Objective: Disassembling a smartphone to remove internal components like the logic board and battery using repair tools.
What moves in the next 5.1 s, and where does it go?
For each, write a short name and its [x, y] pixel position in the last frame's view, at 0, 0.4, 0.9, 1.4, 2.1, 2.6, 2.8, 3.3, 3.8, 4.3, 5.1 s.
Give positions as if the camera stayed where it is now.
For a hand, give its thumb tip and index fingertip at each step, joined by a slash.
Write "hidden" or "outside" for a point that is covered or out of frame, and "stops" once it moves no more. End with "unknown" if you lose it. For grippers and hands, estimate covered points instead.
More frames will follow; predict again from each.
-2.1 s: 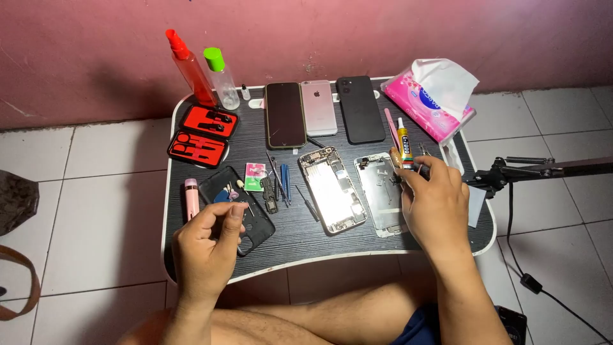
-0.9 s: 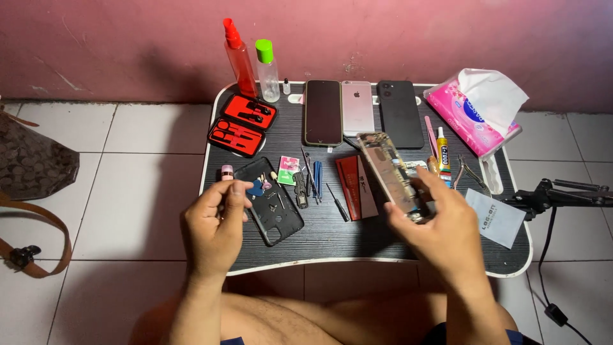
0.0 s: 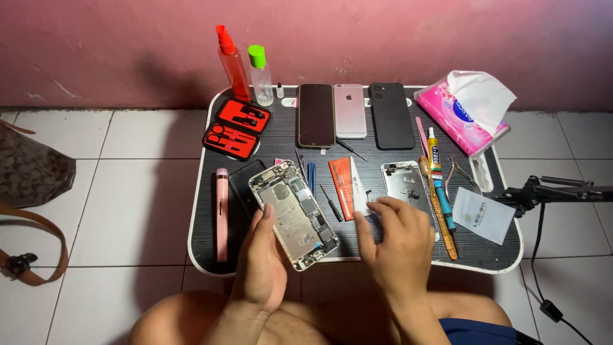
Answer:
opened phone chassis with logic board: [293, 215] [277, 207] [276, 206] [281, 208] [316, 225] [310, 224] [309, 224] [312, 224] [314, 225] [314, 231] [314, 233]
orange phone battery: [347, 188] [347, 188] [347, 184] [345, 181] [324, 223] [303, 230] [302, 230] [302, 232] [305, 233] stops
blue triangular opening pick: hidden hidden hidden hidden [370, 214] [373, 218] [358, 199] [353, 196] stops
left hand: [267, 207]/[281, 184] [252, 202]/[220, 172] [251, 200]/[222, 172] [259, 199]/[261, 170] [302, 218]/[315, 209] [300, 222]/[303, 201] [295, 221]/[301, 202] [281, 217]/[317, 209] [286, 222]/[309, 203] [285, 224]/[313, 212] [287, 224]/[313, 218]
right hand: [358, 215]/[371, 207] [349, 213]/[374, 205] [340, 210]/[376, 189] [339, 210]/[369, 189] [346, 254]/[345, 246] [371, 238]/[379, 230] [359, 235]/[367, 210] [311, 257]/[311, 230] [308, 250]/[304, 239] stops

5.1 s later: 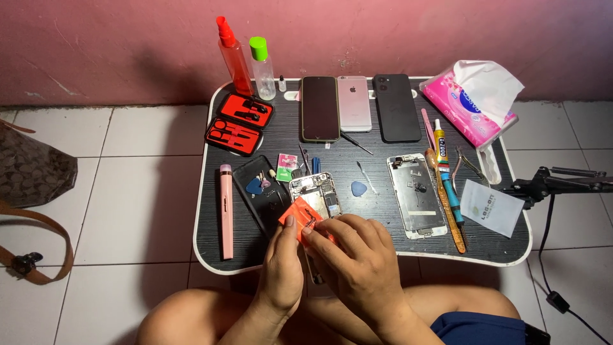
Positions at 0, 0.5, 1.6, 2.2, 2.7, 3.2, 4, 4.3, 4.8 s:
orange phone battery: [310, 231] [312, 231] [316, 235] [312, 235] [318, 235] [350, 214] [449, 169] [452, 170] [452, 174]
left hand: [291, 217]/[317, 211] [290, 215]/[316, 205] [302, 220]/[327, 221] [299, 221]/[326, 220] [300, 218]/[327, 223] [273, 210]/[328, 195] [327, 232]/[323, 198] [324, 236]/[320, 192] [315, 223]/[307, 200]
right hand: [310, 243]/[306, 233] [315, 248]/[306, 232] [315, 251]/[317, 219] [315, 248]/[315, 217] [311, 258]/[326, 216] [344, 234]/[356, 198] [453, 185]/[461, 159] [447, 183]/[460, 163] [333, 265]/[324, 241]

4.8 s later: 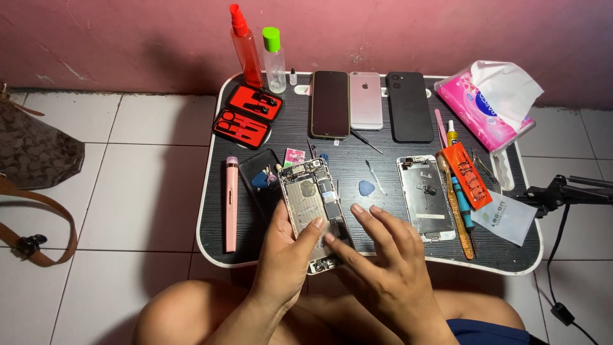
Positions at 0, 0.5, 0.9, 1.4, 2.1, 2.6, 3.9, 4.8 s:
opened phone chassis with logic board: [314, 216] [324, 216] [325, 214] [320, 214] [337, 251] [334, 257] [336, 255] [339, 254]
left hand: [321, 218]/[314, 195] [323, 230]/[324, 194] [326, 230]/[328, 197] [309, 211]/[318, 191] [322, 226]/[339, 211] [322, 233]/[336, 210] [319, 234]/[329, 232] [327, 234]/[336, 229]
right hand: [337, 262]/[329, 237] [350, 254]/[341, 250] [357, 251]/[332, 234] [366, 271]/[350, 266] [351, 227]/[363, 182] [341, 225]/[336, 213] [337, 238]/[340, 229] [341, 238]/[344, 224]

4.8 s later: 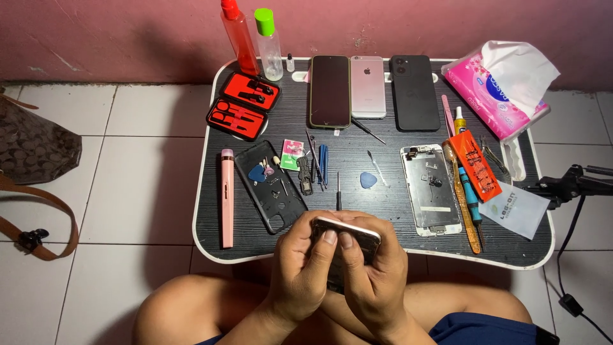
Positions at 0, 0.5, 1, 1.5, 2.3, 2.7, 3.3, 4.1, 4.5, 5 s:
opened phone chassis with logic board: [344, 254] [344, 255] [345, 258] [331, 222] [415, 206] [392, 225] [362, 222] stops
orange phone battery: [475, 166] [475, 166] [475, 166] [475, 166] [475, 166] [475, 166] [475, 166] [475, 166] [476, 157] [455, 129]
left hand: [331, 233]/[341, 228] [334, 230]/[348, 219] [333, 221]/[348, 204] [307, 203]/[301, 175] [332, 201]/[332, 197] [302, 161]/[292, 167] [304, 98]/[282, 109] [242, 186]/[239, 191] [252, 192]/[250, 195] [263, 204]/[262, 203]
right hand: [346, 237]/[349, 223] [348, 234]/[347, 220] [357, 219]/[351, 189] [326, 266]/[358, 199] [408, 240]/[456, 185] [389, 261]/[431, 200] [352, 250]/[394, 201] [464, 218]/[476, 207] [472, 171]/[492, 145] [449, 150]/[468, 108]

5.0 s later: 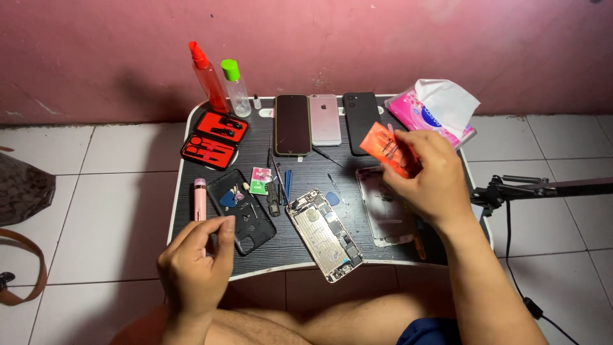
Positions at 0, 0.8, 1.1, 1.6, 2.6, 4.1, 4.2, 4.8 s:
opened phone chassis with logic board: [324, 236] [324, 236] [324, 236] [330, 232] [337, 241] [178, 230] [174, 230] [185, 231]
orange phone battery: [390, 150] [302, 253] [348, 209] [363, 127] stops
left hand: [229, 221]/[229, 221] [289, 244]/[283, 211] [282, 245]/[265, 210] [293, 242]/[327, 197] [317, 260]/[330, 196] [171, 234]/[156, 221] [165, 232]/[154, 221] [174, 232]/[167, 219]
right hand: [388, 167]/[397, 133] [300, 272]/[328, 216] [349, 228]/[364, 176] [366, 139]/[369, 126] [410, 191]/[415, 177] [300, 194]/[301, 188] [296, 192]/[298, 187] [291, 198]/[278, 189]

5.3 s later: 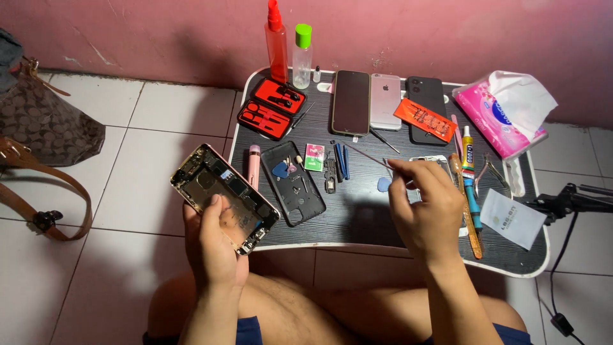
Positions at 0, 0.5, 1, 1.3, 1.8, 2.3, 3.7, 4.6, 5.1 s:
opened phone chassis with logic board: [225, 199] [308, 265] [384, 178] [373, 192] [353, 182] [346, 176] [343, 189] [342, 190] [329, 193]
long silver metal pry tool: [374, 160] [422, 253] [463, 170] [425, 174] [426, 175] [434, 184] [409, 198] [402, 205] [389, 204]
left hand: [215, 200]/[212, 195] [306, 262]/[317, 220] [379, 168]/[383, 157] [367, 181]/[368, 163] [347, 178]/[351, 158] [347, 183]/[344, 164] [350, 183]/[367, 171] [352, 188]/[363, 174] [339, 182]/[344, 171]
right hand: [402, 176]/[390, 162] [446, 272]/[434, 256] [460, 172]/[452, 169] [414, 181]/[402, 171] [449, 169]/[424, 173] [420, 188]/[431, 187] [381, 198]/[394, 197] [379, 200]/[386, 198] [377, 199]/[368, 188]

